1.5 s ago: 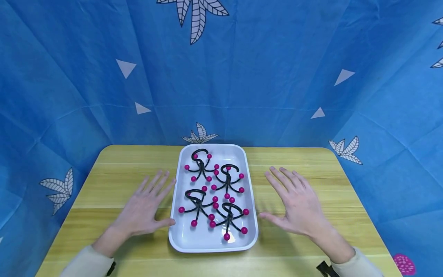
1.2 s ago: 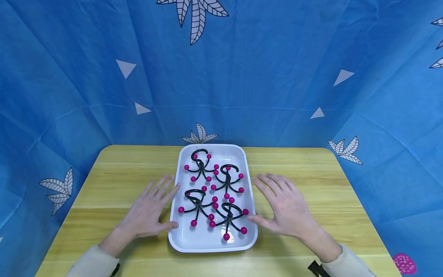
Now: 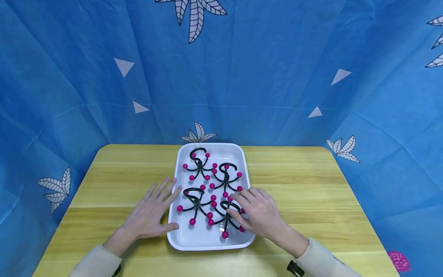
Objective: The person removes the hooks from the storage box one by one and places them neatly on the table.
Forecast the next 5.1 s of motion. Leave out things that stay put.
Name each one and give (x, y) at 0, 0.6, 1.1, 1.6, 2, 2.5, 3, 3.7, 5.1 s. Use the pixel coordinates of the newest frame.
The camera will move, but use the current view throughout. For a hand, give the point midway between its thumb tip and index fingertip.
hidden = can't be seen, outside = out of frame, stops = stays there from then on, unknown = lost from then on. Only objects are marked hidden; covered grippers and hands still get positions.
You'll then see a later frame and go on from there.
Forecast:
black hook with pink ball tips: (227, 215) (227, 216) (229, 212) (233, 203) (241, 192) (253, 181) (263, 174) (265, 169) (263, 165)
right hand: (230, 202) (230, 203) (232, 203) (236, 195) (245, 184) (260, 172) (268, 163) (271, 156) (266, 152)

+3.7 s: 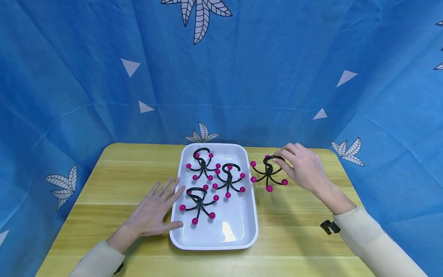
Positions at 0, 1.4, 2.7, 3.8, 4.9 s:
right hand: (274, 158) (270, 154) (273, 153) (260, 156) (235, 165)

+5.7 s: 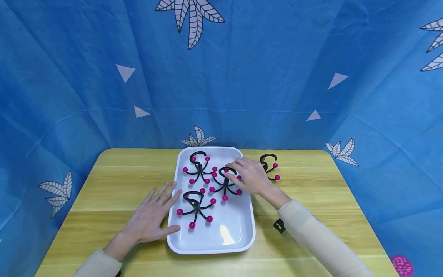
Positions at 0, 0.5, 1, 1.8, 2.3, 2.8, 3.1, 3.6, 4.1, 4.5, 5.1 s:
black hook with pink ball tips: (226, 182) (226, 183) (226, 183) (227, 183) (229, 180) (233, 179) (238, 179) (250, 178) (265, 177) (276, 176) (290, 178)
right hand: (227, 170) (228, 171) (227, 172) (228, 174) (230, 173) (235, 172) (241, 171) (254, 169) (271, 168) (283, 168) (298, 169)

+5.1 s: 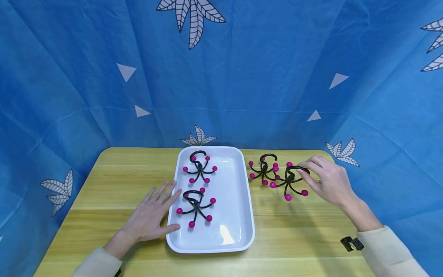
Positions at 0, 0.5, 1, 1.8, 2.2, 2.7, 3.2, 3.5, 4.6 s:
black hook with pink ball tips: (289, 178) (298, 175) (299, 173) stops
right hand: (298, 170) (307, 166) (307, 163) (304, 160) (305, 158) (304, 156) (303, 156) (302, 155) (255, 170)

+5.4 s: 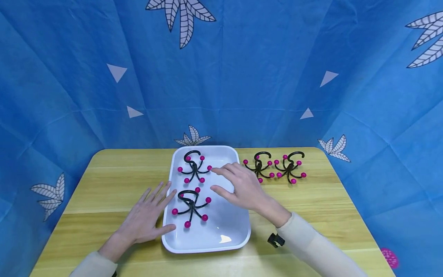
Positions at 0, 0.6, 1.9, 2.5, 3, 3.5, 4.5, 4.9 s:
black hook with pink ball tips: (192, 205) (192, 205) (192, 205) (193, 208) (196, 209) (200, 206) (220, 194) (230, 190)
right hand: (212, 179) (196, 184) (188, 194) (191, 198) (194, 200) (198, 198) (221, 185) (232, 181)

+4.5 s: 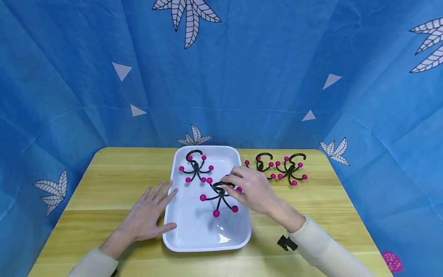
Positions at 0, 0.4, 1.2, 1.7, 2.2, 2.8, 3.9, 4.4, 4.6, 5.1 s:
black hook with pink ball tips: (221, 194) (231, 190) (254, 187) (266, 189) (269, 196) (267, 199) stops
right hand: (223, 185) (234, 181) (257, 177) (271, 180) (276, 185) (272, 188) (271, 186) (264, 181) (257, 178) (238, 171)

